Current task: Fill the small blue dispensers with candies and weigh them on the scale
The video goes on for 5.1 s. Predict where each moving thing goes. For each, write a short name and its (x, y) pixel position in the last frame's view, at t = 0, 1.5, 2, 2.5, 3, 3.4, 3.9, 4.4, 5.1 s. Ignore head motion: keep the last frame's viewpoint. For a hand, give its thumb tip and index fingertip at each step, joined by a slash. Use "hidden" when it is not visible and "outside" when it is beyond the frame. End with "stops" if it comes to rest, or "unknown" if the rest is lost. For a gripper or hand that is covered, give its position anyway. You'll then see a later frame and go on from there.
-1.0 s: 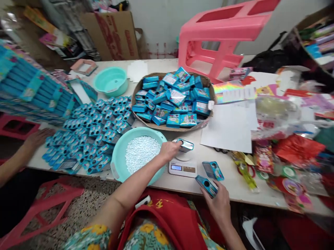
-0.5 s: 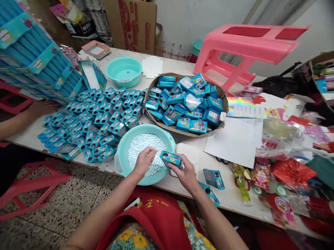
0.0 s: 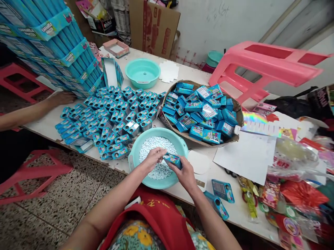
small blue candy dispenser: (173, 161) (150, 116) (157, 119) (136, 129) stops
small blue candy dispenser: (217, 206) (217, 206) (215, 202) (212, 199) (174, 168) (170, 161) (160, 162) (163, 159) (163, 159)
left hand: (167, 150)/(167, 152) (149, 119)/(147, 110) (160, 123)/(154, 117) (173, 142)/(173, 139) unknown
right hand: (170, 163)/(173, 157) (206, 201)/(223, 199) (219, 202)/(231, 204) (218, 198)/(223, 200) (183, 167)/(185, 165) (171, 163)/(176, 159) (160, 163)/(164, 157) (162, 162)/(167, 155) (162, 161)/(166, 155)

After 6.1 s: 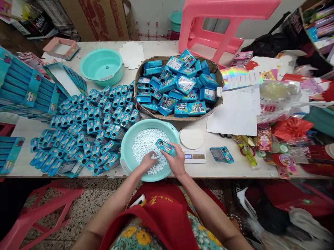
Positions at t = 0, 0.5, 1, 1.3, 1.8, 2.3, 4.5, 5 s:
small blue candy dispenser: (165, 147) (159, 153) (160, 152) (160, 152) (159, 153) (156, 151) (197, 135) (197, 135)
left hand: (158, 161)/(157, 157) (148, 136)/(147, 138) (149, 131)/(149, 135) (149, 130)/(149, 136) (149, 131)/(150, 138) (148, 130)/(148, 136) unknown
right hand: (164, 152)/(168, 145) (156, 157)/(158, 149) (157, 155)/(159, 146) (156, 156)/(159, 146) (156, 156)/(159, 147) (154, 154)/(157, 146) (166, 150)/(171, 144) (163, 152)/(168, 146)

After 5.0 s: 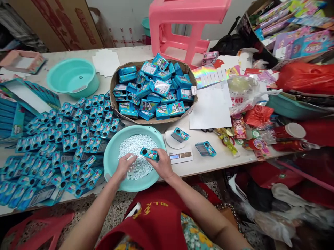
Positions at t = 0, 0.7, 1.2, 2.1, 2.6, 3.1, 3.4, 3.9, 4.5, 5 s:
small blue candy dispenser: (149, 154) (141, 163) (143, 160) (148, 158) (152, 154) (147, 159) (143, 159) (141, 159) (140, 161) (139, 160)
left hand: (138, 156)/(136, 160) (125, 145)/(127, 151) (126, 145)/(132, 150) (125, 148)/(126, 147) (152, 171)/(151, 165) (128, 151)/(130, 151) (125, 145)/(125, 144) (122, 141)/(125, 148) stops
right hand: (147, 159)/(151, 151) (139, 167)/(140, 158) (140, 165)/(142, 157) (146, 164)/(148, 154) (151, 159)/(154, 151) (145, 162)/(147, 155) (141, 164)/(143, 156) (139, 164)/(141, 157) stops

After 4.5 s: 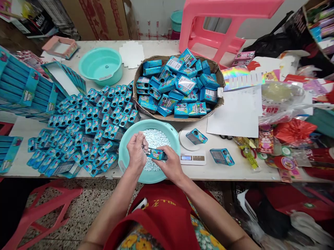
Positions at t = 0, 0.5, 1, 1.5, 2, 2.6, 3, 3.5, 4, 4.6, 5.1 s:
small blue candy dispenser: (156, 154) (155, 152) (166, 153) (214, 170) (226, 168) (226, 171) (217, 179) (216, 177) (223, 177) (215, 176) (220, 177)
left hand: (144, 132)/(145, 139) (144, 132)/(143, 139) (137, 132)/(139, 137) (192, 133)/(188, 135) (202, 134)/(198, 129) (163, 140)/(161, 140) (158, 152)/(157, 151) (195, 133)/(197, 134) (199, 130)/(202, 130) (160, 148)/(157, 148) (197, 131)/(199, 132)
right hand: (154, 158)/(156, 150) (153, 156)/(155, 149) (164, 159)/(167, 150) (213, 175)/(215, 168) (226, 172)/(227, 167) (226, 174)/(228, 168) (216, 185)/(221, 179) (214, 180)/(217, 173) (222, 179)/(225, 174) (214, 179)/(218, 175) (219, 180)/(222, 176)

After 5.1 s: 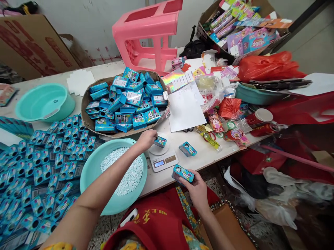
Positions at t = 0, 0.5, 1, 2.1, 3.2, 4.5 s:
small blue candy dispenser: (183, 174) (185, 172) (177, 177) (185, 168) (182, 170) (181, 167)
left hand: (153, 138)/(157, 138) (133, 154)/(134, 154) (137, 179)/(138, 176) (155, 138)/(157, 138) (129, 165)/(129, 165) (154, 139)/(158, 139)
right hand: (181, 178)/(186, 171) (183, 175)/(187, 169) (175, 180)/(181, 173) (183, 171)/(187, 166) (180, 174)/(185, 167) (178, 171)/(183, 165)

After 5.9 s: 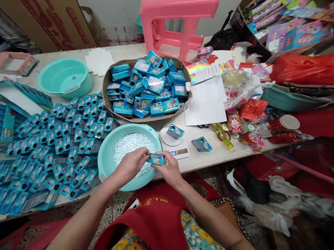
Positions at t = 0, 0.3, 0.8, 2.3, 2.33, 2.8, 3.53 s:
small blue candy dispenser: (175, 132) (175, 132) (175, 132) (154, 142) (154, 143) (147, 152) (147, 153)
small blue candy dispenser: (156, 160) (153, 157) (151, 156) (177, 131) stops
left hand: (148, 157)/(149, 158) (148, 157)/(150, 157) (144, 152)/(145, 151) (154, 145)/(151, 138) (154, 147)/(151, 140) (119, 142)/(134, 145) (129, 153)/(131, 149)
right hand: (153, 165)/(156, 155) (149, 163)/(153, 152) (148, 162)/(152, 152) (175, 135)/(182, 126) (172, 138)/(180, 126) (145, 157)/(146, 149) (138, 160)/(140, 151)

